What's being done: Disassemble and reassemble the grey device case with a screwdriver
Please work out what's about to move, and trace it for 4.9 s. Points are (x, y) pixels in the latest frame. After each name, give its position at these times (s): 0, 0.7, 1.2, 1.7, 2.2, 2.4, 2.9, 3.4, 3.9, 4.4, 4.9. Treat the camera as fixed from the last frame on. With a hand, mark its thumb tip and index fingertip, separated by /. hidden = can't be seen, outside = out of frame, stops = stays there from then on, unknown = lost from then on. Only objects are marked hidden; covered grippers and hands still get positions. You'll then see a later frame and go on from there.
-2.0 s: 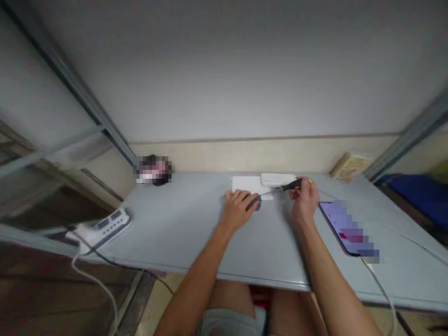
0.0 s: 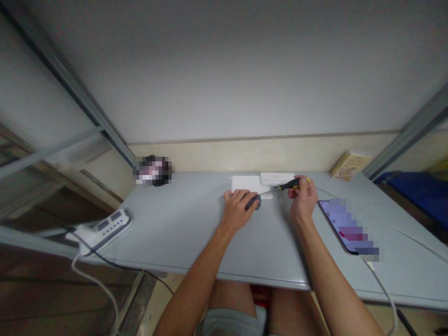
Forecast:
black and yellow screwdriver: (288, 185) (287, 184) (285, 185) (287, 185) (290, 184) (289, 185) (285, 183) (273, 175) (289, 186) stops
right hand: (304, 176)/(296, 180) (301, 176)/(294, 179) (299, 176)/(292, 178) (301, 176)/(294, 178) (306, 176)/(297, 178) (304, 175)/(297, 178) (295, 174)/(290, 174) (277, 169)/(270, 165) (301, 178)/(295, 185) (297, 183)/(294, 185) (297, 185)/(292, 185)

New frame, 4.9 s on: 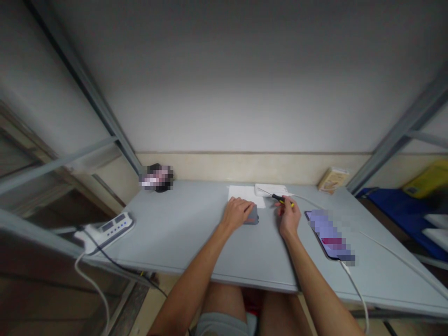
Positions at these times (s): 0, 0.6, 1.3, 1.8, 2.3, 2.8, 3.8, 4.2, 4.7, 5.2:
black and yellow screwdriver: (279, 198) (279, 199) (281, 221) (265, 231) (263, 230) (262, 232) (272, 226) (273, 226) (279, 232) (285, 231)
left hand: (253, 206)/(253, 207) (253, 207)/(252, 212) (240, 199)/(244, 202) (232, 207)/(237, 210) (235, 215)/(241, 214) (235, 215)/(241, 215) (240, 219)/(243, 220) (240, 216)/(242, 218) (231, 207)/(233, 207) (231, 197)/(232, 197)
right hand: (286, 196)/(283, 197) (286, 196)/(283, 197) (289, 219)/(285, 218) (268, 230)/(265, 229) (266, 231)/(263, 229) (265, 232)/(263, 230) (277, 225)/(274, 224) (279, 225)/(275, 224) (286, 223)/(284, 230) (294, 223)/(290, 229)

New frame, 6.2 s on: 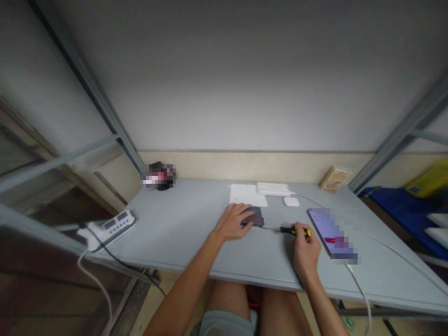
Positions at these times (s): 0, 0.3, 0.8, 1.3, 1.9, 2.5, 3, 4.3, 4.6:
left hand: (252, 222)/(255, 214) (253, 226)/(257, 216) (255, 227)/(260, 221) (256, 226)/(260, 224) (256, 221)/(256, 221) (250, 213)/(251, 216) (249, 213)/(250, 216) (233, 202)/(236, 201) (230, 202)/(233, 201)

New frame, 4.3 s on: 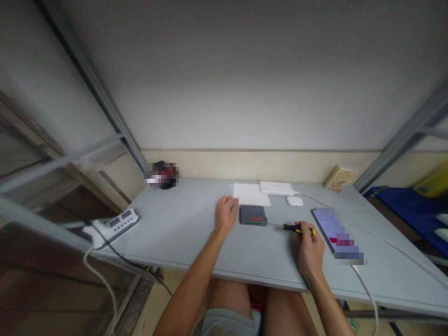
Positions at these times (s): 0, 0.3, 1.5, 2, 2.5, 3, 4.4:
black and yellow screwdriver: (292, 228) (289, 222) (276, 202) stops
left hand: (236, 201)/(239, 200) (233, 201)/(235, 200) (237, 197)/(238, 197) (239, 201)/(241, 199) (240, 200)/(241, 201) (240, 200)/(243, 198) (249, 209)/(255, 211)
right hand: (301, 220)/(296, 224) (298, 218)/(293, 220) (283, 198)/(277, 199) stops

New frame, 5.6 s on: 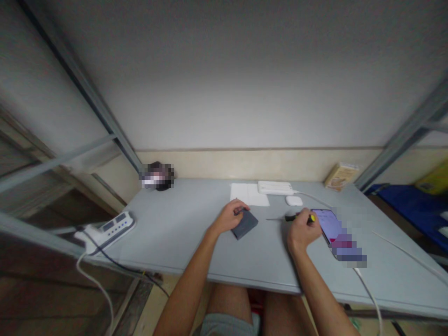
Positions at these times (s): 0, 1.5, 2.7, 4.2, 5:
black and yellow screwdriver: (293, 218) (277, 208) stops
left hand: (239, 215)/(249, 211) (232, 198)/(234, 196) (243, 215)/(249, 211) (243, 211)/(248, 212) (242, 211)/(247, 212)
right hand: (307, 206)/(299, 216) (287, 200)/(279, 205) stops

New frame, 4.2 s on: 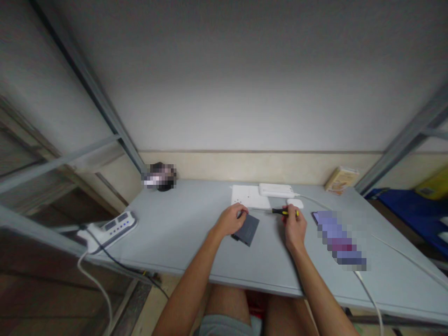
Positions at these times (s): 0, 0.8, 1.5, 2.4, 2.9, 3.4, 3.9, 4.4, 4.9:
black and yellow screwdriver: (279, 211) (280, 211) (279, 212) (278, 207) (286, 205) (281, 208) (276, 210) (286, 208) (292, 207)
grey case cover with red logo: (246, 229) (246, 228) (246, 228) (241, 224) (240, 236) (255, 220) (256, 219) (261, 217) (274, 217)
grey case base with circuit board: (246, 231) (246, 230) (246, 230) (241, 225) (240, 238) (255, 221) (254, 222) (246, 221) (248, 220)
left hand: (244, 213)/(249, 214) (243, 212)/(248, 214) (243, 212)/(248, 214) (229, 212)/(235, 211) (234, 252)/(237, 220) (257, 236)/(252, 213) (254, 234)/(253, 213) (249, 229)/(251, 213) (234, 225)/(245, 214)
right hand: (290, 203)/(282, 208) (290, 202)/(282, 208) (290, 203)/(282, 208) (289, 203)/(282, 204) (278, 203)/(281, 203) (269, 207)/(275, 211) (260, 215)/(272, 212) (272, 210)/(280, 210) (285, 212)/(290, 204)

